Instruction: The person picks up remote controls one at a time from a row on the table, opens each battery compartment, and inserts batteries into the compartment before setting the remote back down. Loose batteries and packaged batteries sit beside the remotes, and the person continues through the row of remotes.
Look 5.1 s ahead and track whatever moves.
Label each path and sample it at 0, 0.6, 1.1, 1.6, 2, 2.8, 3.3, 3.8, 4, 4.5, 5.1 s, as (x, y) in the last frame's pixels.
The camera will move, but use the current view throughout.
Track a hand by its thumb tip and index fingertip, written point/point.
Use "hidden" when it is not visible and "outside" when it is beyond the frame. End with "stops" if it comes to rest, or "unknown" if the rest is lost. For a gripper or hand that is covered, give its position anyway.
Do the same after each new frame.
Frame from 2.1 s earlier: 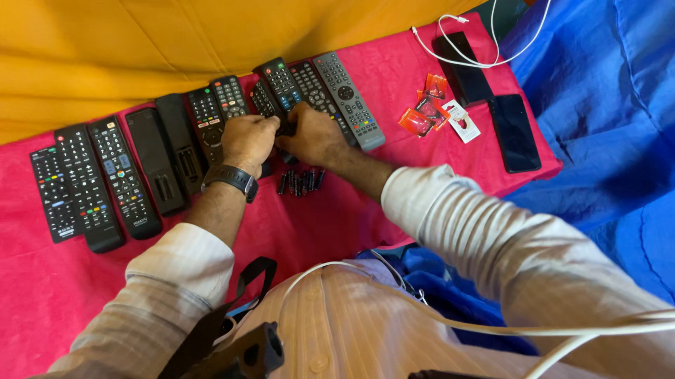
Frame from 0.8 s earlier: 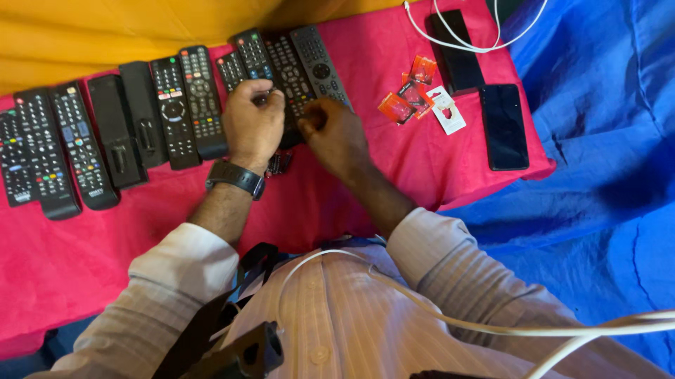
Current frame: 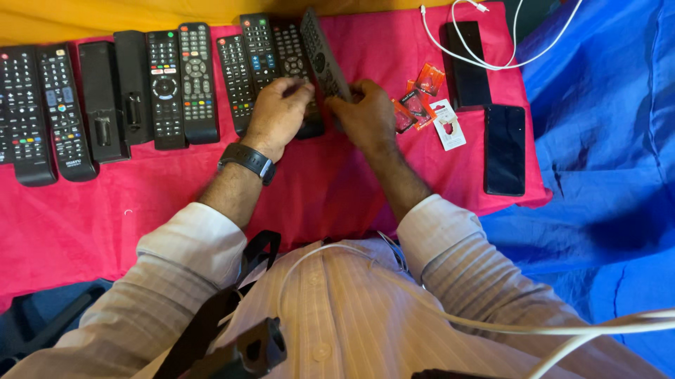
light grey remote control: (326, 65) (283, 53) (253, 48) (272, 21) (283, 27) (289, 32) (291, 40) (294, 45) (293, 44) (291, 43) (284, 39)
small black and red battery: hidden (287, 84) (268, 78) (283, 67) (290, 75) (308, 94) (314, 98) stops
left hand: (310, 86)/(311, 86) (251, 20)/(289, 21) (236, 14)/(273, 16) (270, 17)/(289, 36) (276, 19)/(294, 35) (280, 23)/(302, 41) (282, 27)/(301, 42) (283, 31)/(302, 43) (283, 28)/(301, 42) (281, 27)/(299, 41) (275, 23)/(295, 36)
right hand: (328, 102)/(346, 94) (308, 92)/(324, 70) (286, 91)/(290, 78) (284, 95)/(278, 76) (286, 95)/(283, 78) (289, 96)/(289, 80) (296, 97)/(291, 77) (297, 100)/(289, 80) (296, 104)/(289, 84) (298, 100)/(287, 79) (297, 91)/(290, 72)

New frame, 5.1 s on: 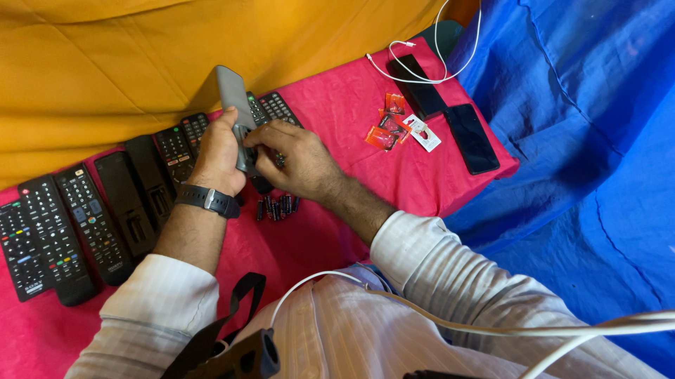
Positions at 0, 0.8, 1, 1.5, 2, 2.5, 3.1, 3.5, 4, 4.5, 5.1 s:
light grey remote control: (239, 118) (233, 101) (233, 104) (230, 104) (242, 93) (227, 90) (236, 95) (234, 97) (230, 108) (234, 104) (234, 104)
left hand: (230, 108)/(249, 113) (253, 113)/(247, 110) (256, 116)/(237, 103) (250, 110)/(230, 107) (248, 111)/(247, 102) (237, 130)/(250, 121) (246, 142)/(242, 129) (244, 147)/(247, 123) (245, 152)/(247, 130) stops
right hand: (261, 155)/(251, 141) (284, 113)/(275, 112) (281, 124)/(267, 125) (249, 155)/(250, 149) (258, 142)/(258, 143) (256, 147)/(255, 138) (261, 152)/(259, 139) (262, 160)/(262, 150) (265, 170)/(264, 152) (266, 161)/(260, 141) (262, 168)/(265, 156)

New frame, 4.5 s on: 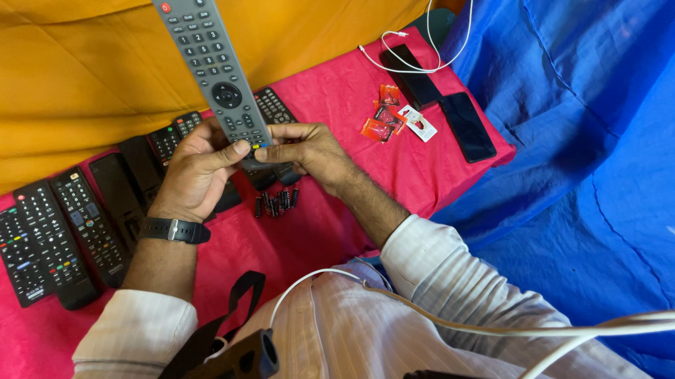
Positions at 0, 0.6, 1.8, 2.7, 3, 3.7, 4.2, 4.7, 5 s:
light grey remote control: (228, 98) (228, 99) (209, 175) (223, 185) (223, 172) (213, 129) (242, 126) (268, 132) (269, 130)
left hand: (240, 143)/(239, 121) (240, 142)/(244, 124) (233, 192)/(224, 183) (257, 200)/(249, 195) (258, 190)/(250, 181) (221, 122)/(244, 122) (240, 151)/(242, 138) (221, 178)/(204, 164) (218, 181)/(204, 169)
right hand: (263, 156)/(255, 136) (259, 163)/(262, 151) (295, 200)/(297, 189) (298, 193)/(300, 182) (290, 186)/(296, 178) (261, 184)/(269, 157) (276, 167)/(279, 150) (296, 158)/(297, 156) (297, 155)/(303, 146)

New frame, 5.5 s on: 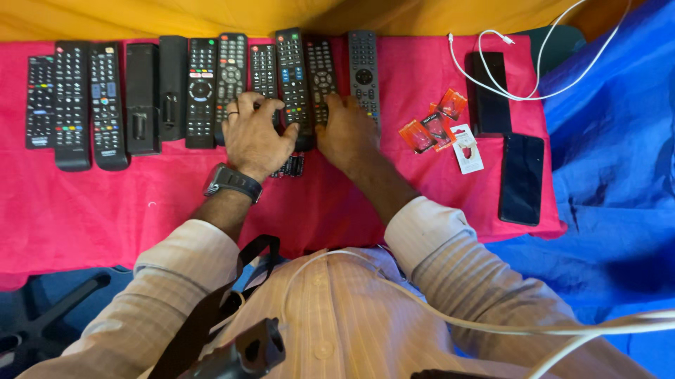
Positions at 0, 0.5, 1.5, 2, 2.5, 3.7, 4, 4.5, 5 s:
black remote with orange-lined battery compartment: (322, 82) (322, 82) (322, 82) (322, 85) (250, 78) (185, 73) (195, 75) (167, 71) (199, 72)
small black and red battery: hidden hidden hidden hidden hidden (222, 110) (225, 114) (224, 108) (238, 114)
left hand: (295, 129)/(280, 107) (298, 130)/(282, 108) (300, 133)/(295, 110) (298, 135)/(296, 113) (271, 73)/(297, 76) (195, 53)/(233, 71) (206, 64)/(239, 85) (224, 104)/(232, 75) (241, 103)/(239, 81)
right hand: (319, 126)/(330, 98) (321, 114)/(338, 91) (350, 119)/(363, 107) (335, 114)/(347, 103) (286, 119)/(297, 101) (215, 131)/(215, 121) (219, 135)/(223, 123) (231, 121)/(236, 107) (229, 130)/(236, 120)

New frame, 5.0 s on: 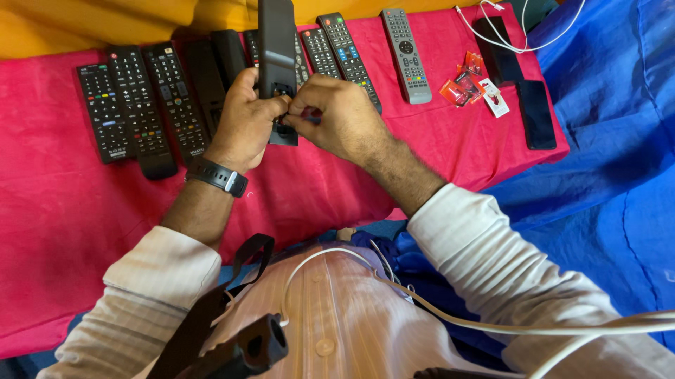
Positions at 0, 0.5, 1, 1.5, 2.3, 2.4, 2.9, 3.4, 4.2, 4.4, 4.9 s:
black remote with orange-lined battery compartment: (277, 65) (279, 65) (286, 60) (292, 60) (308, 58) (307, 69) (304, 81) (305, 77) (306, 78) (320, 72) (333, 69)
small black and red battery: (284, 109) hidden hidden hidden (328, 101) (325, 108) (330, 114) (334, 120) (345, 125) (348, 126) (355, 130)
left hand: (287, 98)/(282, 77) (289, 107)/(280, 80) (290, 101)/(286, 70) (304, 97)/(296, 69) (312, 80)/(310, 69) (311, 92)/(308, 80) (313, 96)/(308, 86) (312, 105)/(301, 81) (310, 101)/(312, 82) (326, 88)/(329, 77) (295, 101)/(296, 92)
right hand: (290, 122)/(298, 111) (291, 130)/(303, 115) (305, 123)/(312, 112) (319, 107)/(321, 86) (334, 112)/(332, 87) (336, 122)/(332, 101) (336, 119)/(331, 106) (333, 127)/(336, 122) (335, 124)/(329, 129) (347, 115)/(339, 120) (349, 96)/(349, 99)

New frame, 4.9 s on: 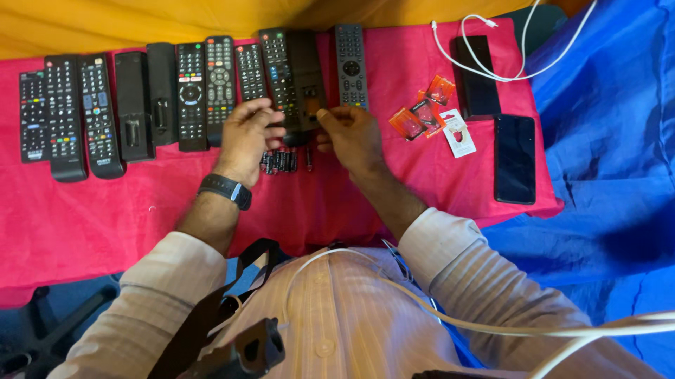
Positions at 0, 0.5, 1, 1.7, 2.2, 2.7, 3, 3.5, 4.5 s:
black remote with orange-lined battery compartment: (307, 81) (326, 70) stops
long black remote with blue buttons: (281, 86) (281, 86) (296, 76) (302, 71) stops
short black remote with white buttons: (251, 78) (251, 78) (245, 66) (206, 82) (264, 89) (269, 90) (274, 85) stops
black remote with grey buttons: (219, 88) (219, 88) (219, 88) (219, 88) (219, 88) (219, 88) (219, 88) (229, 66) (209, 73)
left hand: (266, 111)/(270, 102) (278, 115)/(247, 83) (267, 81)/(248, 88) (230, 120)/(243, 96) (239, 132)/(224, 98) (256, 151)/(247, 100) (260, 140)/(243, 103) (246, 107)/(218, 83) (233, 120)/(225, 94)
right hand: (322, 111)/(325, 113) (341, 109)/(345, 107) (319, 110)/(320, 109) (237, 103)/(241, 119) (278, 103)/(291, 107) (273, 109)/(292, 99) (278, 103)/(291, 94) (283, 100)/(293, 92) (230, 100)/(236, 126)

